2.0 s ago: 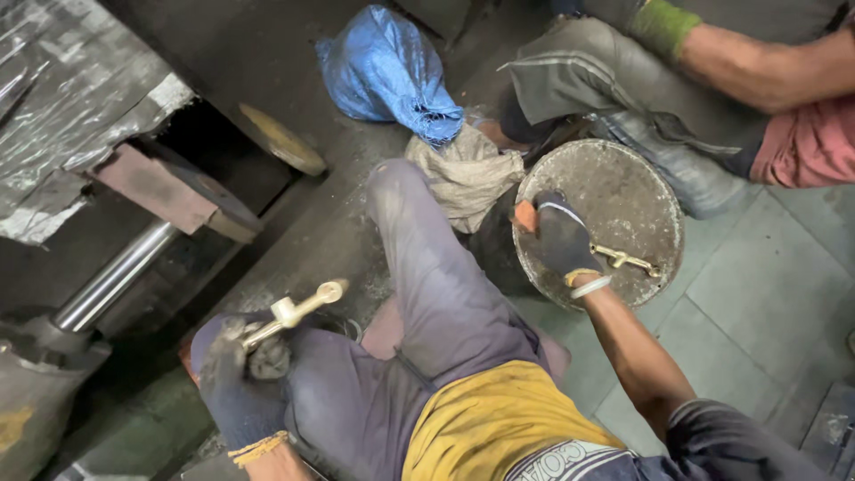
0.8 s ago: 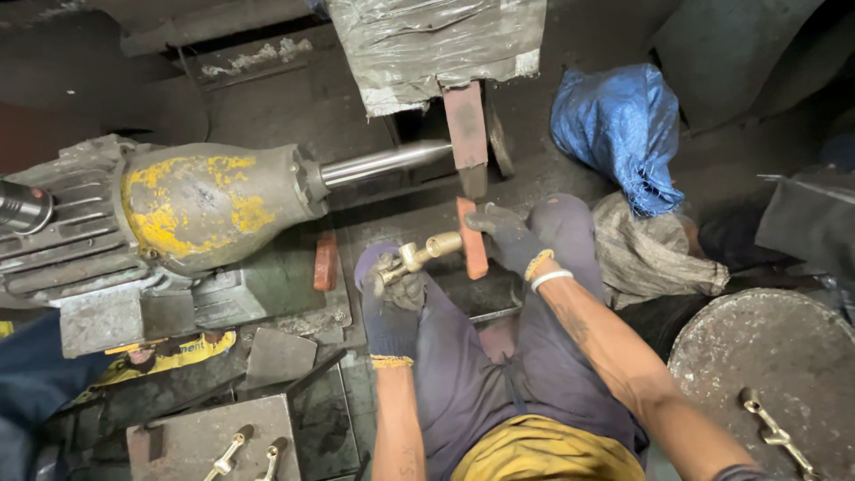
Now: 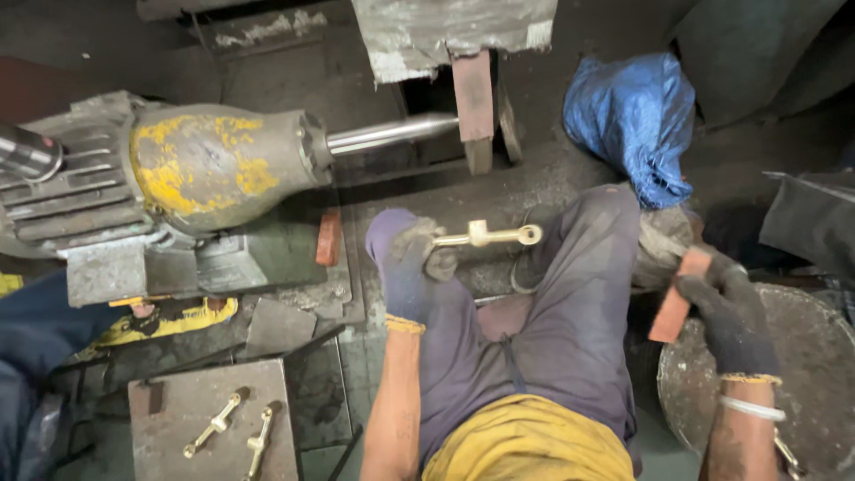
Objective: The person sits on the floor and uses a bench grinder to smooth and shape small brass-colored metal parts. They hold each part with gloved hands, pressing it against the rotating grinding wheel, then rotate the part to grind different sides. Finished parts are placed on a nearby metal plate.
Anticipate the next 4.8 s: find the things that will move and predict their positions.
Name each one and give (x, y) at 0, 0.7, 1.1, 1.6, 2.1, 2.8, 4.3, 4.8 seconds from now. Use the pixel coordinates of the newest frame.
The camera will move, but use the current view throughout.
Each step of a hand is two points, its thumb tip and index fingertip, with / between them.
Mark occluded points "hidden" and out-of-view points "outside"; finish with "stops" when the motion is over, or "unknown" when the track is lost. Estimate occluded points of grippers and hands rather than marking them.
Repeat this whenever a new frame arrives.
brass three-socket metal part: (478, 235) (563, 260) (549, 188) (510, 132) (505, 133) (500, 148) (575, 254) (543, 183)
orange polishing compound bar: (680, 295) (711, 328) stops
left hand: (425, 240)/(431, 229) (493, 253)/(506, 248) (487, 227)/(506, 218) (484, 184)/(497, 184) (483, 183)/(495, 182) (477, 183)/(492, 191) (501, 280)/(499, 245) (487, 226)/(506, 218)
right hand: (688, 285)/(692, 261) (593, 267)/(623, 229) (573, 142)/(568, 126) (508, 82)/(509, 84) (498, 87)/(505, 95) (498, 123)/(500, 127) (621, 243)/(651, 192) (562, 134)/(562, 115)

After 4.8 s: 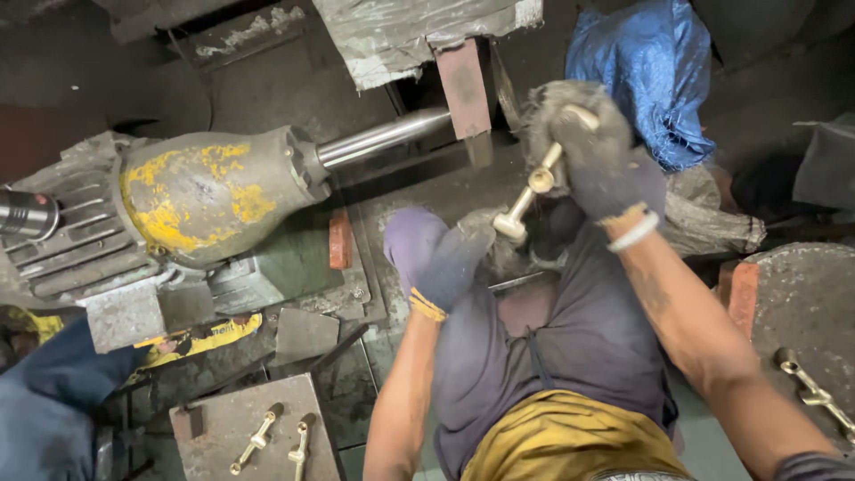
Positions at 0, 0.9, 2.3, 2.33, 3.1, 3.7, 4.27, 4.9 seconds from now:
brass three-socket metal part: (542, 178) (501, 120) (555, 175) (557, 182) (518, 265) (518, 255) (482, 191) (462, 164)
left hand: (489, 230)/(508, 217) (484, 176)/(499, 182) (495, 218)/(506, 221) (495, 223)/(505, 216) (495, 260)/(517, 242) (501, 279)/(494, 242) (445, 195)/(443, 197) (426, 162)/(427, 165)
right hand: (558, 123)/(556, 101) (497, 73)/(499, 85) (572, 131)/(568, 128) (576, 137)/(573, 128) (575, 201)/(561, 192) (550, 267)/(550, 219) (516, 193)/(518, 169) (494, 166)/(505, 163)

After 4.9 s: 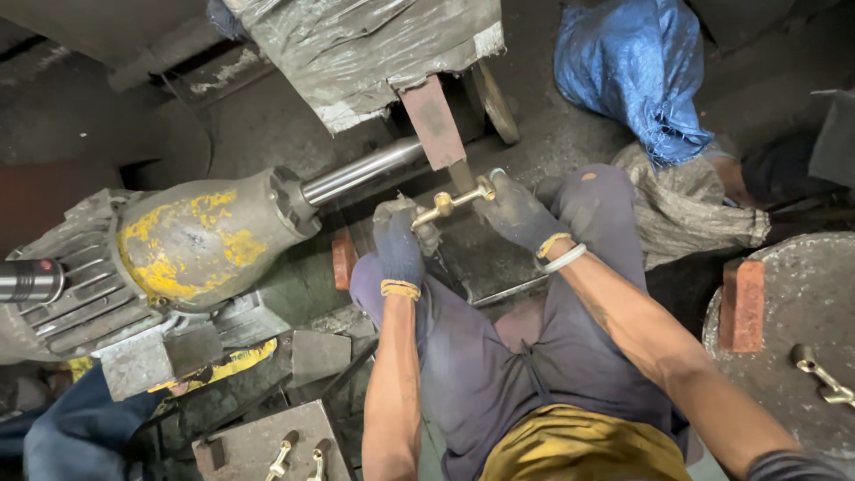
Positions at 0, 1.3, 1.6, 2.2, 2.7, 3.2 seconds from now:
brass three-socket metal part: (444, 203) (430, 210) (432, 209) (454, 235) (496, 323) (487, 333)
left hand: (407, 207)/(408, 209) (394, 201)/(400, 213) (397, 201)/(407, 211) (408, 231)/(412, 232) (437, 340)/(429, 329) (424, 327)/(432, 325)
right hand: (477, 202)/(489, 197) (463, 209)/(475, 210) (462, 209)/(474, 212) (489, 240)/(499, 238) (532, 296)/(531, 268) (559, 323)/(551, 291)

